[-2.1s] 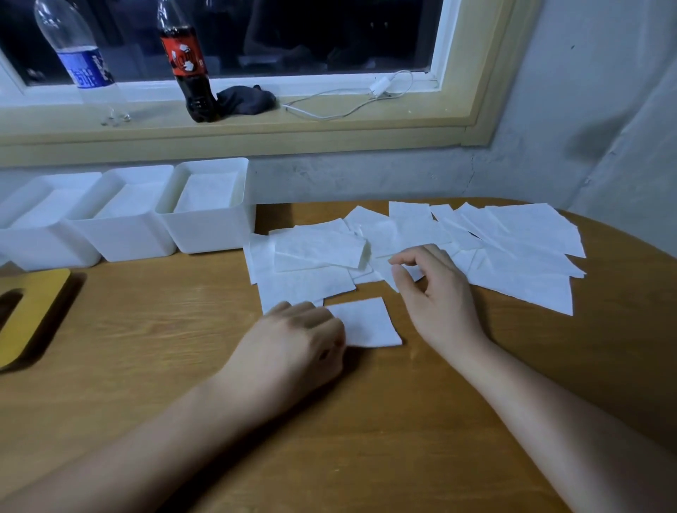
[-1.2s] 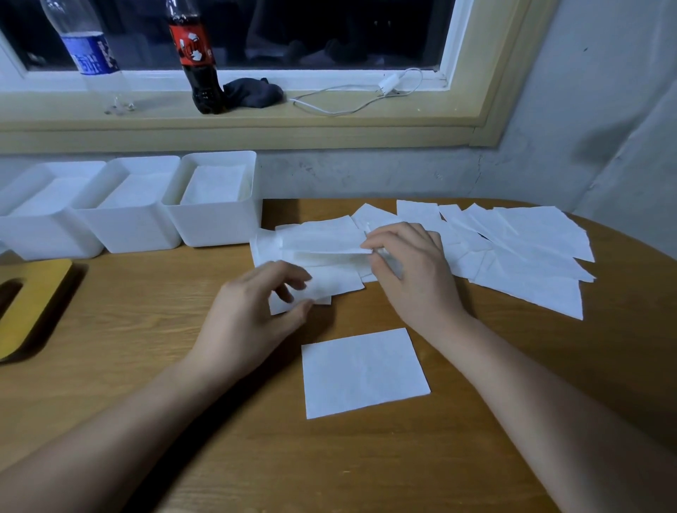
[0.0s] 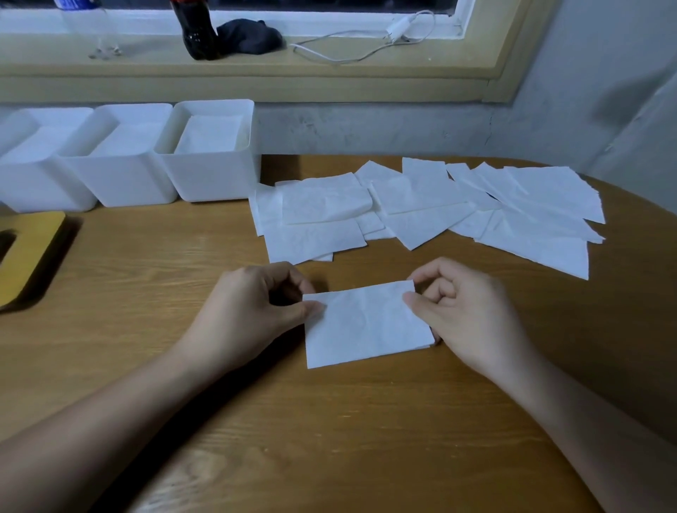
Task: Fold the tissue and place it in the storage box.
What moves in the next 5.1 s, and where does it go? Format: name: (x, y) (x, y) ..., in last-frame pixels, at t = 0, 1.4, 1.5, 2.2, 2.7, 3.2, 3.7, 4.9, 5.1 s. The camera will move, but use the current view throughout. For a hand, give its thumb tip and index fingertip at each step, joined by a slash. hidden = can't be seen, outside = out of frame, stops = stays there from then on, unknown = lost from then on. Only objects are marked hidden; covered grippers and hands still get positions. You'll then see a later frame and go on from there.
white folded tissue: (326, 198) (332, 199) (340, 201) (379, 295) (368, 324) (366, 328) (396, 337) stops
white folded tissue: (314, 239) (314, 239) (314, 239) (314, 239) (314, 239) (314, 239) (323, 232) (359, 307) (350, 307)
left hand: (314, 306)/(308, 303) (293, 213)/(291, 213) (300, 212)/(298, 211) (326, 253)/(330, 263) (321, 290)/(313, 298) (318, 297)/(306, 298) (302, 261)/(294, 255) (345, 285)/(336, 276) (325, 262)/(314, 242)
right hand: (408, 294)/(414, 288) (414, 281)/(413, 272) (416, 278)/(418, 262) (424, 269)/(423, 263) (402, 290)/(411, 291) (399, 298)/(407, 282) (408, 289)/(409, 277) (400, 284)/(399, 275) (399, 283)/(394, 285)

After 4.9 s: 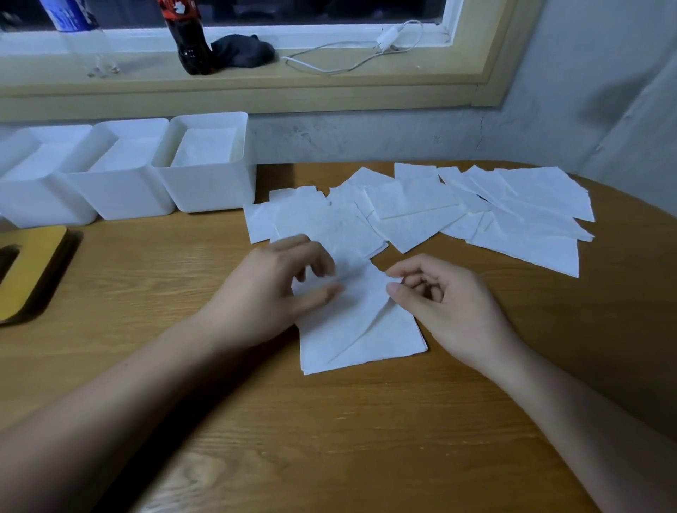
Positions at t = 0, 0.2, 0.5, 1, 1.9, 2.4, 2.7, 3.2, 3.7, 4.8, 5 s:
white folded tissue: (345, 309) (337, 310) (333, 310) (332, 311) (348, 309) (345, 286) (342, 241) (361, 294) (357, 323) (358, 333) (358, 333)
left hand: (338, 289)/(329, 281) (319, 267)/(307, 248) (294, 253)/(290, 238) (303, 255)/(293, 251) (346, 283)/(324, 276) (322, 270)/(318, 271) (319, 242)/(314, 244) (328, 269)/(324, 263) (321, 293)/(315, 297) (283, 243)/(260, 234) (281, 244)/(262, 238)
right hand: (392, 287)/(390, 278) (391, 286)/(386, 288) (392, 288)/(386, 293) (394, 288)/(387, 290) (395, 281)/(392, 278) (387, 288)/(381, 275) (393, 278)/(414, 234) (406, 277)/(401, 279) (397, 310)/(407, 294) (403, 293)/(404, 289) (402, 292)/(403, 289)

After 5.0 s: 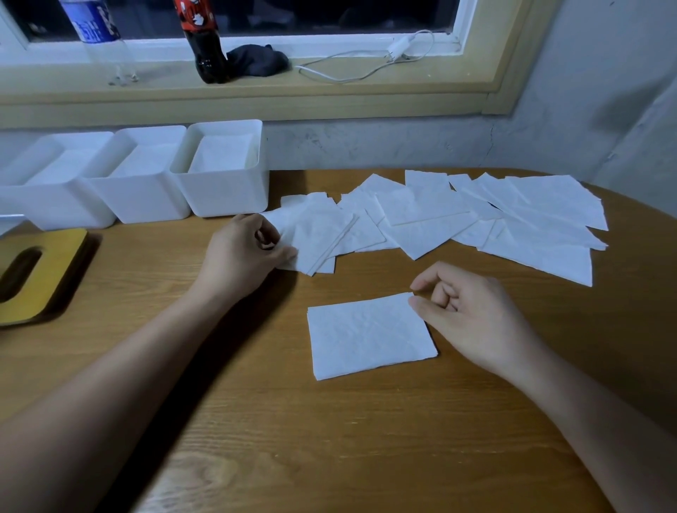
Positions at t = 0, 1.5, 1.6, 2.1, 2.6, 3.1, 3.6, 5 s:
white folded tissue: (315, 237) (327, 212) (342, 213) (405, 290) (386, 332) (378, 336) (376, 344) (376, 344)
white folded tissue: hidden hidden hidden (332, 227) (332, 227) (332, 227) (328, 227) (391, 301)
left hand: (294, 249)/(275, 243) (292, 213)/(296, 207) (303, 210)/(311, 207) (338, 256)/(342, 251) (331, 307)/(324, 309) (326, 304)/(313, 301) (309, 258)/(305, 257) (350, 270)/(344, 246)
right hand: (414, 299)/(415, 295) (422, 286)/(423, 281) (426, 279)/(429, 265) (431, 271)/(425, 261) (409, 291)/(414, 292) (408, 307)/(412, 285) (414, 295)/(414, 287) (426, 274)/(422, 274)

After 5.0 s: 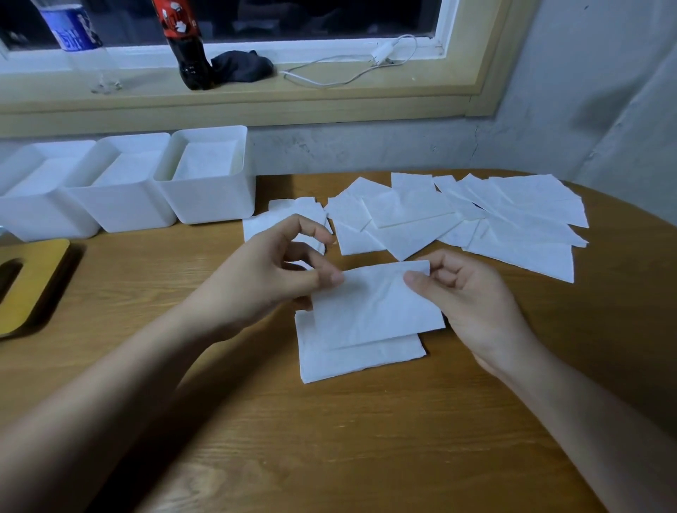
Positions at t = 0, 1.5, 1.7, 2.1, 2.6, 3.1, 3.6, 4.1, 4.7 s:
white folded tissue: (376, 304) (359, 337) (359, 337) (359, 337) (359, 337) (359, 337) hidden hidden hidden
white folded tissue: (301, 215) (296, 234) (296, 232) (339, 260) (373, 267) (368, 314) (362, 336) stops
white folded tissue: (259, 225) (259, 225) (259, 225) (259, 225) (259, 225) (259, 225) (259, 225) (259, 225) (284, 229)
left hand: (334, 274)/(328, 250) (296, 275)/(294, 270) (291, 277)/(290, 270) (317, 271)/(315, 270) (330, 273)/(325, 238) (327, 305)/(314, 298) (318, 333)/(308, 319) (284, 265)/(271, 256) (248, 260)/(256, 241)
right hand: (411, 275)/(406, 276) (405, 296)/(404, 287) (405, 295)/(404, 289) (398, 295)/(415, 245) (413, 271)/(409, 274) (401, 289)/(402, 287) (390, 308)/(395, 288) (405, 293)/(407, 280) (405, 295)/(405, 284)

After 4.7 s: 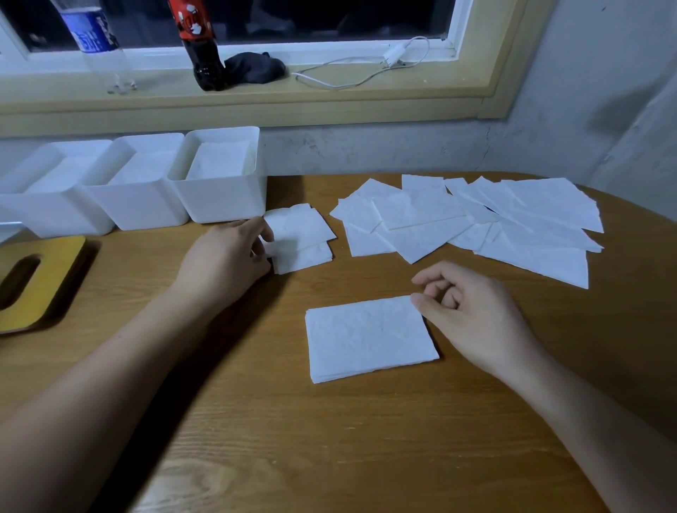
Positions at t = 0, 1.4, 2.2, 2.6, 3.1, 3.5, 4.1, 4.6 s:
white folded tissue: (296, 230) (371, 334) (369, 340) (369, 340) (369, 340) (369, 340) hidden hidden
white folded tissue: (303, 257) (303, 257) (303, 257) (299, 238) (387, 258) (398, 268) (372, 331) (373, 334)
left hand: (259, 260)/(267, 241) (335, 315)/(329, 308) (308, 278)/(302, 261) (296, 267)/(292, 265) (336, 250)/(330, 254) (342, 257)/(338, 254) (328, 332)/(328, 303) (316, 337)/(320, 300)
right hand: (416, 298)/(416, 287) (403, 327)/(413, 293) (415, 300)/(414, 282) (414, 301)/(413, 292) (403, 298)/(426, 239) (430, 274)/(421, 252) (403, 318)/(409, 283) (403, 326)/(410, 281)

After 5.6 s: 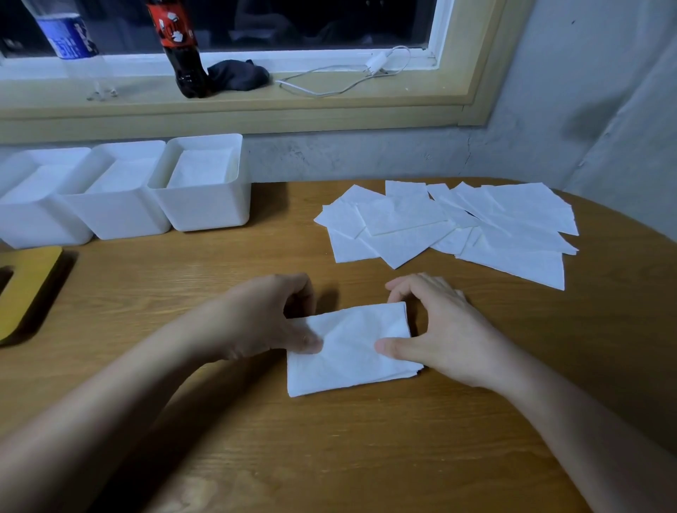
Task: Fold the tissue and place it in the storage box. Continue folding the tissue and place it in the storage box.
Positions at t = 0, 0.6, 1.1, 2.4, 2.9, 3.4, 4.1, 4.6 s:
stack of white tissues: (352, 348) (365, 301) (368, 307) (216, 191) (102, 151) (108, 166) (126, 176) hidden
left hand: (319, 342)/(310, 318) (326, 322)/(325, 284) (335, 317)/(339, 279) (169, 196)/(159, 201) (63, 161)/(66, 178) (81, 179)/(35, 192) (114, 171)/(120, 187) (133, 154)/(133, 152)
right hand: (379, 346)/(389, 307) (388, 323)/(395, 293) (380, 333)/(384, 271) (252, 168)/(261, 176) (126, 114)/(137, 115) (120, 147)/(130, 143) (122, 170)/(123, 165) (156, 135)/(153, 133)

